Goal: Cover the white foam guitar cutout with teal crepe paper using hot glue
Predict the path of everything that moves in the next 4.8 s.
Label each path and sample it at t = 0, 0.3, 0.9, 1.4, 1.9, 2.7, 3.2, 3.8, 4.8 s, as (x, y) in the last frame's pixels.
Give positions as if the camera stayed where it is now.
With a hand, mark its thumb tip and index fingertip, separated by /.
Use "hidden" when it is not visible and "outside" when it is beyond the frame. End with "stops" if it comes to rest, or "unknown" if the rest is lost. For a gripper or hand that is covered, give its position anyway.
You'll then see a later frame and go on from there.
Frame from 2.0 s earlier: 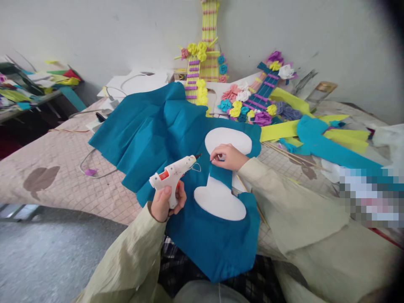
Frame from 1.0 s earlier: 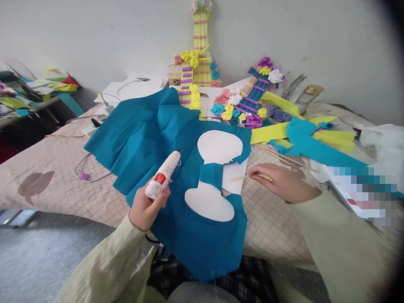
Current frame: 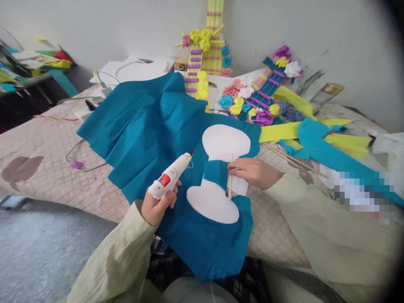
short wooden stick: (230, 177) (227, 178) (225, 178) (219, 175) (219, 175) (213, 174) (210, 174) (207, 174) (204, 173)
right hand: (236, 173)/(229, 176) (231, 173)/(225, 176) (236, 184)/(223, 180) (224, 189)/(213, 177) (226, 191)/(216, 179) (218, 189)/(210, 178) (215, 189)/(208, 177) (214, 188)/(203, 179) (207, 185)/(198, 177)

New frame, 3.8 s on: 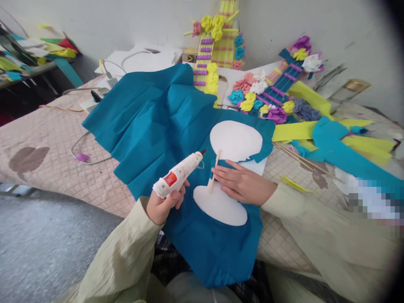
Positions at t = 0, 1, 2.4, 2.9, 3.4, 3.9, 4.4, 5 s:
white hot glue gun: (177, 175) (177, 175) (179, 175) (179, 173) (177, 174) (170, 179) (266, 282) outside
short wooden stick: (215, 173) (211, 172) (222, 172) (231, 176) (265, 188) (322, 207) hidden hidden
left hand: (177, 193)/(187, 183) (177, 194)/(187, 184) (179, 193)/(188, 185) (179, 191)/(188, 183) (177, 191)/(187, 183) (170, 203)/(185, 186) outside/(243, 261) (219, 220)/(242, 195)
right hand: (222, 188)/(211, 178) (214, 184)/(205, 175) (234, 180)/(222, 178) (231, 178)/(229, 180) (296, 178)/(284, 172) (307, 197)/(307, 208) outside/(235, 252) outside

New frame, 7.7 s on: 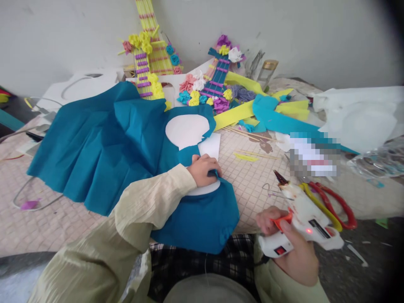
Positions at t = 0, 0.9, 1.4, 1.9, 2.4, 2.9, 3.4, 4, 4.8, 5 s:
white hot glue gun: (304, 222) (299, 221) (293, 221) (281, 218) (258, 201) (256, 198) (257, 196) (257, 196) (258, 202) (267, 206)
large teal crepe paper sheet: (134, 156) (135, 156) (136, 157) (137, 155) (141, 152) (143, 152) stops
left hand: (214, 178)/(220, 178) (218, 172)/(221, 175) (217, 175)/(221, 177) (217, 169)/(222, 160) (218, 172)/(220, 168) stops
right hand: (281, 220)/(274, 222) (277, 221)/(270, 221) (272, 222)/(267, 219) (262, 222)/(255, 218) (245, 203)/(239, 212) (243, 198)/(242, 213) (244, 197)/(244, 216) (244, 197)/(247, 217) (244, 203)/(248, 219) (252, 208)/(254, 227)

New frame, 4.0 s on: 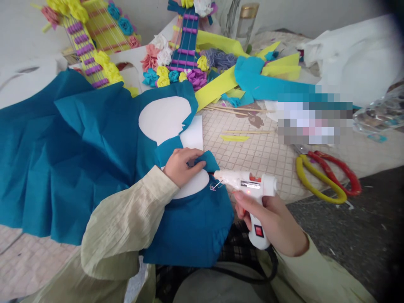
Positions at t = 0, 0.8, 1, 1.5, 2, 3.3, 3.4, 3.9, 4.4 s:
white hot glue gun: (250, 189) (252, 196) (263, 201) (269, 159) (262, 168) stops
white foam guitar cutout: (171, 149) (171, 149) (170, 149) (170, 150) (168, 150) (159, 146) (157, 145) (154, 146) (159, 147)
large teal crepe paper sheet: (102, 161) (101, 162) (101, 162) (101, 165) (100, 166) (84, 173) (82, 174) (83, 172) (86, 171)
left hand: (204, 162)/(205, 158) (204, 162)/(205, 157) (204, 162)/(206, 158) (202, 163)/(204, 160) (202, 164)/(204, 160) (188, 157)/(190, 155) (185, 157)/(188, 154) (186, 157)/(190, 156) (185, 157)/(193, 155)
right hand: (235, 192)/(242, 213) (236, 200)/(243, 215) (247, 206)/(252, 225) (263, 157)/(248, 161) (278, 145)/(277, 149) (231, 205)/(222, 193) (225, 203)/(216, 186) (223, 195)/(214, 179) (218, 203)/(208, 203)

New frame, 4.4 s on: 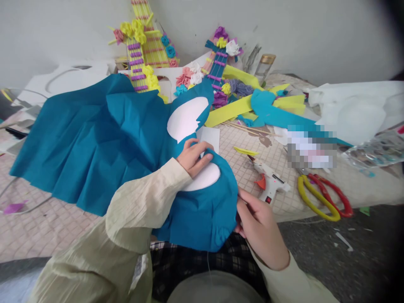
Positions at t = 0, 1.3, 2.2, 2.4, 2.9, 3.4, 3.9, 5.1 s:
short wooden stick: hidden hidden hidden hidden (228, 205) (234, 193) (223, 193) (243, 207)
left hand: (210, 155)/(214, 156) (205, 156)/(211, 159) (204, 154)/(210, 160) (205, 154)/(210, 159) (205, 155)/(211, 161) (196, 148)/(205, 158) (199, 149)/(207, 159) (200, 152)/(208, 161)
right hand: (234, 195)/(223, 197) (234, 202)/(222, 191) (228, 206)/(226, 224) (221, 206)/(215, 211) (225, 207)/(217, 193) (238, 204)/(230, 186) (224, 207)/(218, 183) (237, 205)/(230, 181)

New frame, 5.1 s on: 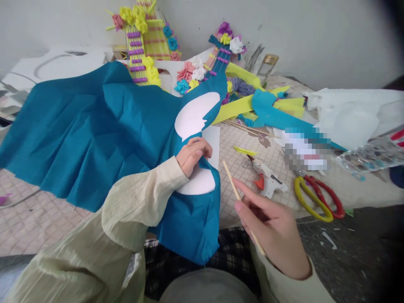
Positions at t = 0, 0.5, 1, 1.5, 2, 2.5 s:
short wooden stick: (243, 207) (244, 207) (238, 198) (234, 179) (224, 178) (219, 182)
white foam guitar cutout: (194, 144) (196, 145) (199, 147) (204, 147) (196, 142) (193, 151)
large teal crepe paper sheet: (130, 145) (131, 145) (139, 144) (161, 138) (162, 136) (152, 142)
left hand: (202, 149)/(209, 159) (203, 151)/(209, 162) (212, 178)/(212, 171) (212, 178)/(210, 180) (195, 176)/(196, 171) (189, 196)/(188, 191)
right hand: (237, 205)/(231, 180) (235, 202)/(224, 184) (236, 196)/(229, 175) (226, 179)/(219, 182) (211, 183)/(205, 184) (208, 189)/(205, 200)

